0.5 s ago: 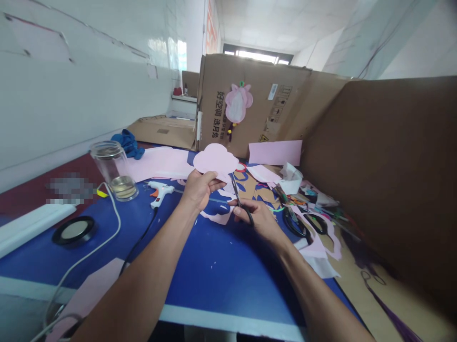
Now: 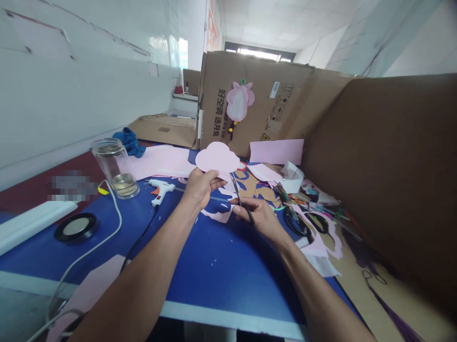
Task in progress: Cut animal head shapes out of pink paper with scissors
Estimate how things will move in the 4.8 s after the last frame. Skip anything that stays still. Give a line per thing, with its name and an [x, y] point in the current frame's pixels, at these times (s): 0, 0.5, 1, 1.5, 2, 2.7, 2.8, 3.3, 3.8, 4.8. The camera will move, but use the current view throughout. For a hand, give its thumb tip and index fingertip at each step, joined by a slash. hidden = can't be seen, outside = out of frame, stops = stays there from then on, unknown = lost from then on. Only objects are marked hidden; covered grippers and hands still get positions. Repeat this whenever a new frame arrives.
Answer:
black-handled scissors: [241, 202] [243, 203] [242, 203] [241, 203] [241, 202] [241, 203] [238, 207] [239, 206] [238, 208] [236, 213]
pink paper animal head cutout: [218, 160] [219, 160] [218, 160] [218, 160] [218, 160] [210, 157] [209, 156] [223, 163] [236, 173] [252, 191]
left hand: [223, 173]/[219, 160] [223, 172]/[220, 166] [222, 172]/[220, 166] [222, 172]/[220, 166] [222, 173]/[219, 166] [215, 169]/[211, 165] [214, 168]/[211, 164] [228, 176]/[225, 174] [238, 186]/[237, 180] [244, 194]/[239, 192]
right hand: [232, 208]/[229, 207] [231, 208]/[229, 207] [231, 207]/[229, 207] [231, 207]/[229, 208] [231, 206]/[230, 209] [230, 210]/[230, 209] [229, 215]/[231, 214] [234, 215]/[240, 216] [233, 219]/[235, 212] [259, 190]/[258, 188]

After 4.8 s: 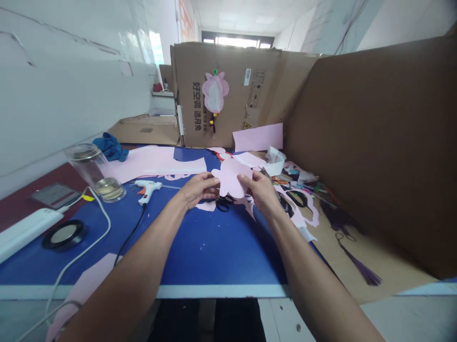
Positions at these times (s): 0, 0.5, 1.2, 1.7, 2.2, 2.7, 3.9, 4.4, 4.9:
pink paper animal head cutout: [232, 179] [227, 176] [227, 176] [224, 178] [232, 174] [226, 180] [251, 166] [248, 169] [239, 168]
whitish animal head template: hidden hidden hidden hidden hidden hidden [219, 175] [200, 165] [208, 172]
left hand: [223, 182]/[220, 181] [217, 174]/[211, 178] [215, 172]/[214, 166] [213, 171]/[213, 165] [222, 177]/[222, 179] [218, 179]/[215, 181] [209, 171]/[208, 177] [189, 165]/[187, 169] [202, 172]/[198, 174]
right hand: [237, 176]/[239, 175] [231, 180]/[235, 183] [229, 181]/[230, 180] [228, 181]/[227, 183] [232, 179]/[233, 178] [236, 178]/[239, 179] [259, 170]/[263, 175] [255, 172]/[259, 177] [249, 174]/[249, 174]

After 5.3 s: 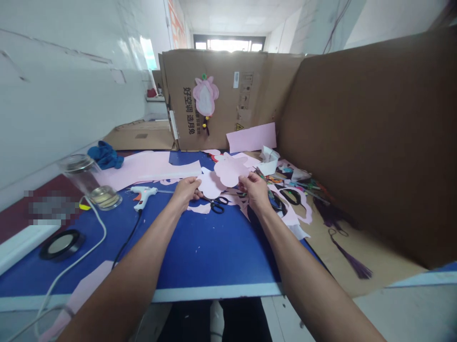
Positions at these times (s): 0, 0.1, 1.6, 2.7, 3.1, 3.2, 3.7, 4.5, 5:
black-handled scissors: [216, 203] [216, 203] [216, 203] [216, 203] [216, 203] [216, 203] [212, 201] [207, 213] [207, 213]
pink paper animal head cutout: [231, 171] [229, 174] [213, 183] [215, 183] [210, 177] [200, 169] [183, 166] [184, 167] [185, 169]
left hand: [203, 181]/[202, 184] [204, 183]/[204, 186] [212, 180]/[210, 177] [210, 179]/[209, 179] [204, 175]/[203, 174] [195, 170]/[193, 169] [176, 170]/[175, 168] [177, 171]/[176, 171] [179, 173]/[178, 173]
right hand: [239, 177]/[240, 177] [237, 178]/[239, 177] [224, 183]/[228, 184] [232, 177]/[233, 182] [235, 175]/[235, 179] [234, 177]/[235, 179] [217, 207]/[215, 202] [218, 191]/[224, 188] [215, 193]/[222, 188]

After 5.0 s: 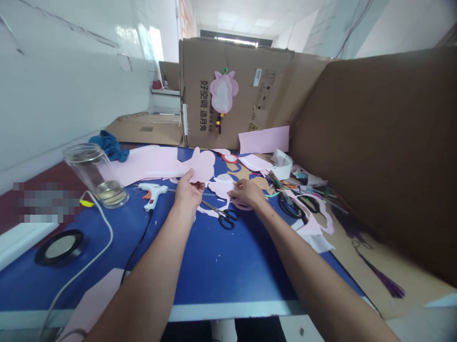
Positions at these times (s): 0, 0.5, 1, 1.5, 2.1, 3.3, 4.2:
black-handled scissors: [223, 217] [223, 217] [223, 217] [223, 217] [219, 212] [234, 177] [240, 178]
pink paper animal head cutout: [200, 166] [199, 167] [199, 167] [200, 166] [203, 165] [203, 162] [216, 165]
whitish animal head template: [222, 186] [226, 181] [241, 162] [240, 164] [240, 199] stops
left hand: [194, 170]/[193, 170] [193, 170]/[191, 170] [192, 171]/[191, 169] [193, 170]/[191, 169] [196, 168]/[193, 170] [193, 167]/[193, 168] [206, 166]/[204, 166]
right hand: [229, 193]/[236, 189] [237, 184]/[240, 186] [251, 169]/[253, 174] [252, 170]/[252, 176] [227, 219]/[224, 211] [231, 185]/[231, 176] [235, 179]/[236, 174]

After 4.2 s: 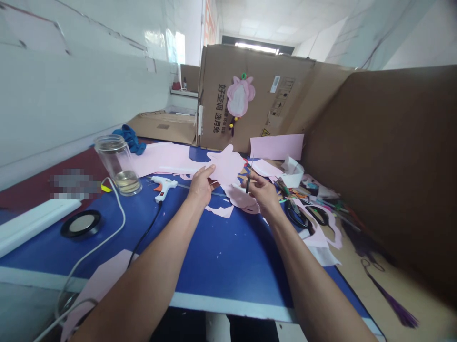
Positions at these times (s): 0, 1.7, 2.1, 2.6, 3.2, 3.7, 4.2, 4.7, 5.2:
black-handled scissors: [248, 181] [256, 175] [254, 175] [253, 176] [249, 183] [246, 188] [245, 190] [221, 200] [209, 209]
pink paper animal head cutout: [226, 165] [234, 174] [233, 174] [233, 174] [234, 174] [235, 174] [235, 173] [224, 165] [218, 161]
left hand: [216, 165]/[214, 165] [225, 170]/[223, 170] [225, 170]/[223, 170] [225, 170]/[223, 170] [226, 170]/[224, 169] [226, 170]/[224, 170] [226, 170]/[225, 169] [215, 162]/[214, 162] [210, 158]/[207, 158]
right hand: [243, 180]/[245, 176] [251, 175]/[250, 171] [249, 177]/[247, 173] [248, 179]/[247, 174] [247, 183]/[244, 177] [245, 188]/[239, 183] [243, 189]/[237, 184] [228, 207]/[221, 202] [219, 216]/[215, 215]

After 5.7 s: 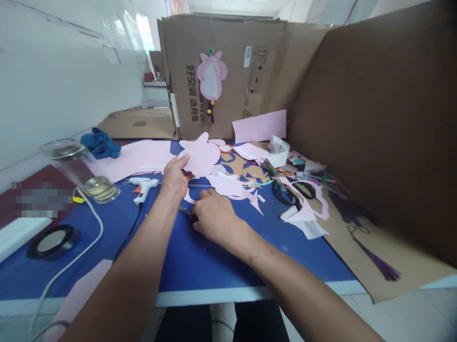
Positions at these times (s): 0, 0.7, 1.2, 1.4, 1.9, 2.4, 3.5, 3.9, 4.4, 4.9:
pink paper animal head cutout: [201, 156] [204, 159] [218, 166] [221, 161] [220, 165] [220, 166] [219, 166] [222, 164] [217, 167] [217, 175]
left hand: [189, 154]/[188, 154] [193, 156]/[193, 156] [213, 163]/[211, 164] [218, 168]/[213, 170] [215, 169]/[210, 173] [211, 165]/[207, 171] [208, 162]/[204, 167] [214, 168]/[209, 170] [212, 166]/[205, 171] [215, 167]/[211, 169]
right hand: [197, 219]/[197, 214] [217, 178]/[217, 182] [223, 165]/[226, 163] [223, 163]/[230, 164] [228, 163]/[235, 158] [227, 164]/[234, 158] [227, 164]/[234, 158] [229, 162]/[236, 157] [232, 160]/[240, 144] [213, 171]/[212, 160]

